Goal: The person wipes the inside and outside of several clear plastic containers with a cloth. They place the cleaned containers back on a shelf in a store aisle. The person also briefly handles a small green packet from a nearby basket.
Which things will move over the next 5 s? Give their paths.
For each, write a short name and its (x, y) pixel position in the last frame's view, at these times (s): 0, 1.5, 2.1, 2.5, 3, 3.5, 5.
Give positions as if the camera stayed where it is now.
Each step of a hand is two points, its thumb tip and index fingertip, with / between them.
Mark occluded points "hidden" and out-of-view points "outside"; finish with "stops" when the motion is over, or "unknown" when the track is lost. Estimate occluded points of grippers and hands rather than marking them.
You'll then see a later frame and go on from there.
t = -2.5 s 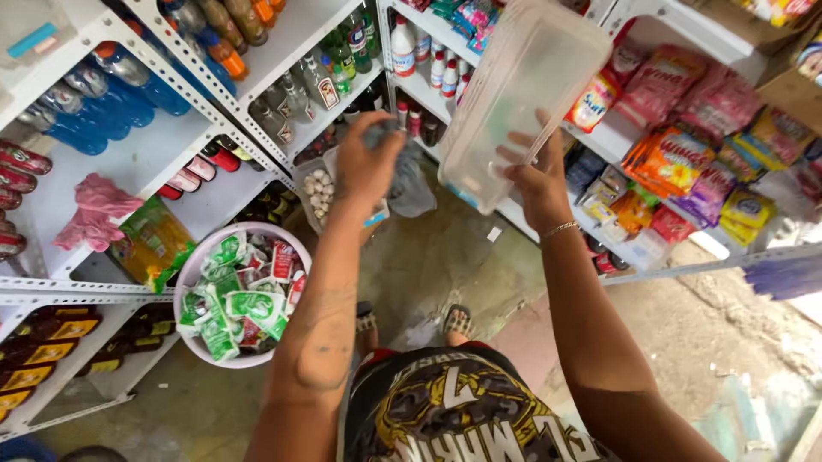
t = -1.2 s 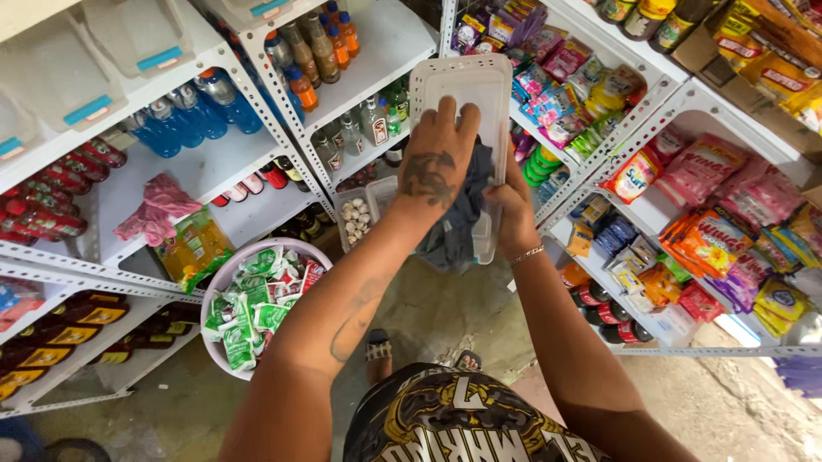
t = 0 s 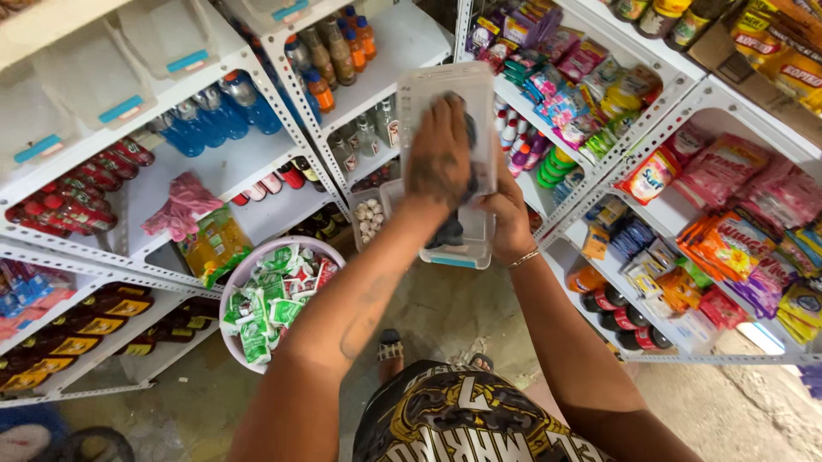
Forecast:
dark grey cloth: (459, 173) (487, 162) (524, 164) (517, 156) (516, 121) (463, 215) (468, 137)
clear plastic container with blue tab: (450, 157) (498, 139) (503, 141) (510, 116) (513, 103) (503, 101) (461, 112)
left hand: (457, 134)/(451, 100) (494, 199)/(499, 156) (504, 162)/(507, 131) (510, 192)/(526, 153) (495, 150)/(507, 109) (452, 165)/(451, 163) (467, 149)/(461, 121)
right hand: (484, 205)/(482, 137) (528, 176)/(514, 155) (532, 186)/(516, 146) (541, 157)/(523, 124) (541, 164)/(555, 91) (526, 166)/(523, 101) (500, 134)/(455, 120)

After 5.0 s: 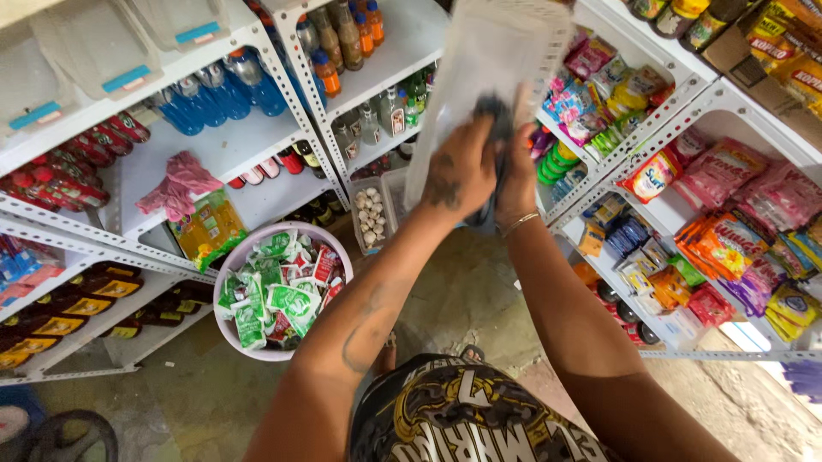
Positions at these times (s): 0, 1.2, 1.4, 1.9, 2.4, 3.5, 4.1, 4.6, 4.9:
dark grey cloth: (495, 128) (462, 139) (474, 156) (497, 148) (476, 161) (463, 141) (425, 87) (352, 240) (313, 201)
clear plastic container with blue tab: (488, 103) (464, 115) (487, 94) (516, 76) (525, 90) (443, 137) (435, 128) (424, 112) (340, 126)
left hand: (492, 140)/(489, 111) (455, 161)/(458, 135) (458, 184)/(465, 169) (484, 145)/(496, 113) (466, 178)/(471, 167) (465, 159)/(476, 116) (416, 123)/(423, 80) (357, 181)/(342, 169) (326, 193)/(315, 185)
right hand: (528, 127)/(480, 112) (497, 120)/(505, 90) (516, 111)/(520, 85) (546, 117)/(532, 85) (544, 108)/(534, 93) (483, 137)/(473, 109) (468, 128)/(485, 92) (469, 118)/(460, 113) (417, 119)/(398, 121)

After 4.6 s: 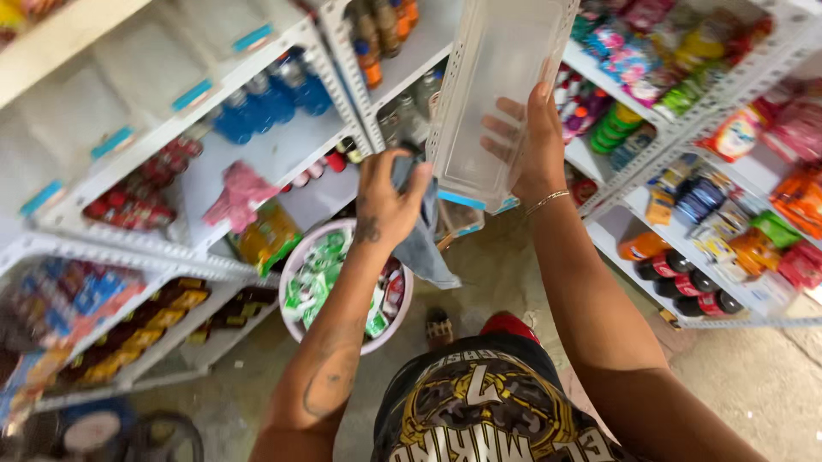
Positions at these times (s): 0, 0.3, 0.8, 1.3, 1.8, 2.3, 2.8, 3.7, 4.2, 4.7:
dark grey cloth: (421, 231) (378, 192) (299, 257) (207, 334) (69, 396) (9, 347) outside (129, 254) (374, 195) (491, 226)
clear plastic container with blue tab: (505, 87) (435, 109) (329, 166) (230, 210) (95, 255) (3, 231) outside (76, 111) stops
left hand: (424, 169)/(407, 156) (391, 183)/(378, 175) (289, 208)/(293, 211) (186, 280)/(186, 275) (47, 351)/(35, 350) outside outside (84, 212)/(95, 206) (352, 181)/(350, 166) (492, 196)/(490, 192)
right hand: (549, 89)/(529, 83) (486, 95)/(460, 99) (357, 140)/(335, 146) (257, 219)/(253, 198) (138, 285)/(127, 238) (44, 252)/(55, 214) (36, 213)/(59, 199) (138, 193)/(153, 180) (401, 176)/(397, 172) (502, 199)/(504, 203)

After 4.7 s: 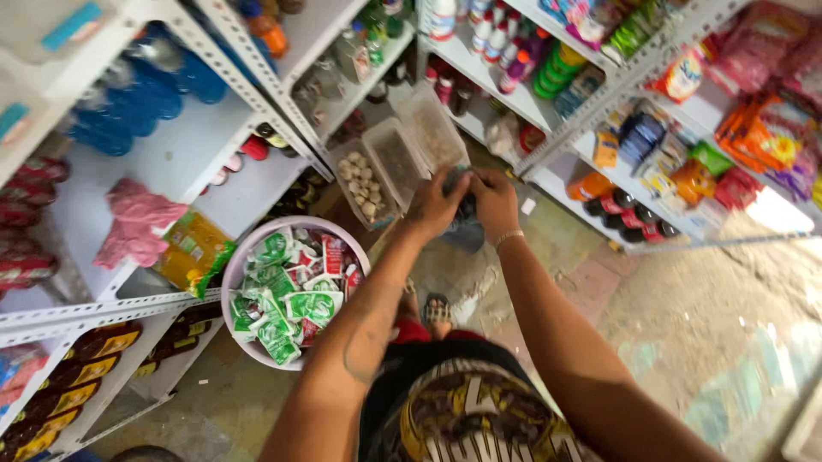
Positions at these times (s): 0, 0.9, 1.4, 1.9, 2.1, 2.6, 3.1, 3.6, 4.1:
dark grey cloth: (464, 208) (444, 148) (438, 126) (503, 103) (511, 87) (487, 80) (490, 14) outside (474, 3)
clear plastic container with blue tab: (433, 128) (429, 130) (449, 98) (504, 29) (513, 9) (531, 3) outside (472, 64) (453, 43)
left hand: (460, 177)/(457, 171) (445, 142)/(437, 140) (444, 116)/(429, 117) (504, 47)/(501, 27) (520, 28)/(518, 4) (514, 98)/(533, 72) outside (484, 29)/outside outside
right hand: (471, 175)/(472, 179) (451, 163)/(457, 173) (481, 105)/(488, 111) outside/(542, 1) outside outside (559, 20)/outside (526, 62)/(507, 31) (533, 40)/(507, 16)

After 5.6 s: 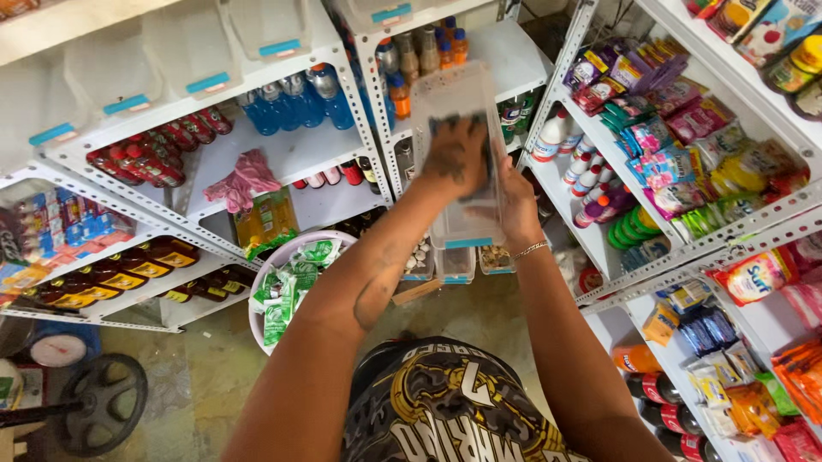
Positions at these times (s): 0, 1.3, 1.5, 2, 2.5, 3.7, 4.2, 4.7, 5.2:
dark grey cloth: (465, 139) (436, 155) (450, 191) (428, 138) (464, 193) (477, 168) (519, 167) (541, 174) (597, 168)
clear plastic container with blue tab: (459, 157) (424, 149) (434, 146) (424, 152) (443, 142) (464, 157) (500, 145) (527, 115) (597, 88)
left hand: (486, 156)/(487, 118) (445, 151)/(442, 126) (442, 200)/(442, 183) (435, 131)/(430, 110) (459, 201)/(470, 179) (478, 147)/(491, 111) (530, 136)/(542, 115) (512, 204)/(547, 167) (580, 186)/(603, 144)
right hand: (507, 159)/(491, 142) (464, 150)/(457, 131) (475, 146)/(460, 142) (472, 143)/(455, 134) (477, 143)/(459, 128) (524, 168)/(498, 149) (554, 166)/(519, 151) (578, 163)/(562, 126) (620, 158)/(630, 104)

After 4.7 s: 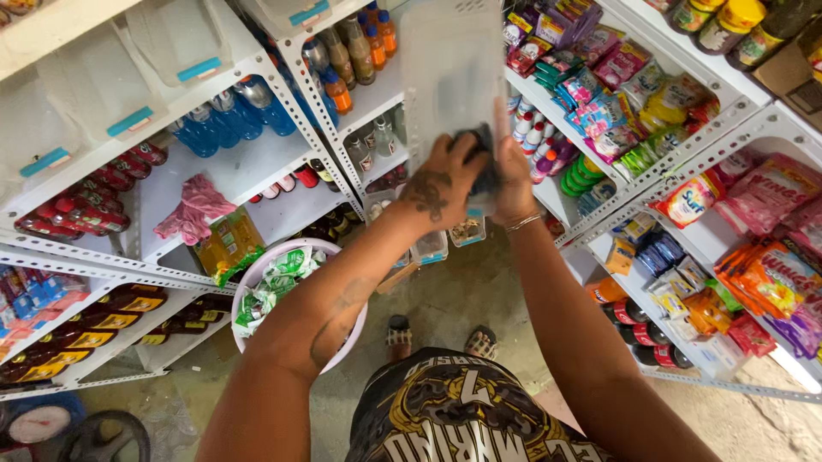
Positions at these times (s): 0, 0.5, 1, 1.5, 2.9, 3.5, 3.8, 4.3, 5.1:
dark grey cloth: (480, 157) (527, 144) (560, 216) (576, 226) (568, 173) (520, 190) (471, 81) (469, 100) (436, 109)
clear plastic container with blue tab: (453, 100) (511, 62) (633, 110) (596, 120) (570, 109) (507, 121) (499, 147) (498, 153) (434, 163)
left hand: (459, 192)/(484, 149) (514, 165)/(527, 118) (541, 234)/(553, 198) (558, 237)/(553, 218) (549, 164)/(556, 148) (507, 192)/(522, 158) (473, 89)/(457, 61) (474, 98)/(458, 61) (458, 153)/(453, 97)
right hand: (511, 140)/(491, 104) (546, 130)/(547, 72) (639, 170)/(674, 101) (633, 197)/(662, 125) (612, 155)/(623, 111) (568, 132)/(534, 126) (546, 143)/(499, 152) (555, 139)/(492, 149) (498, 184)/(487, 147)

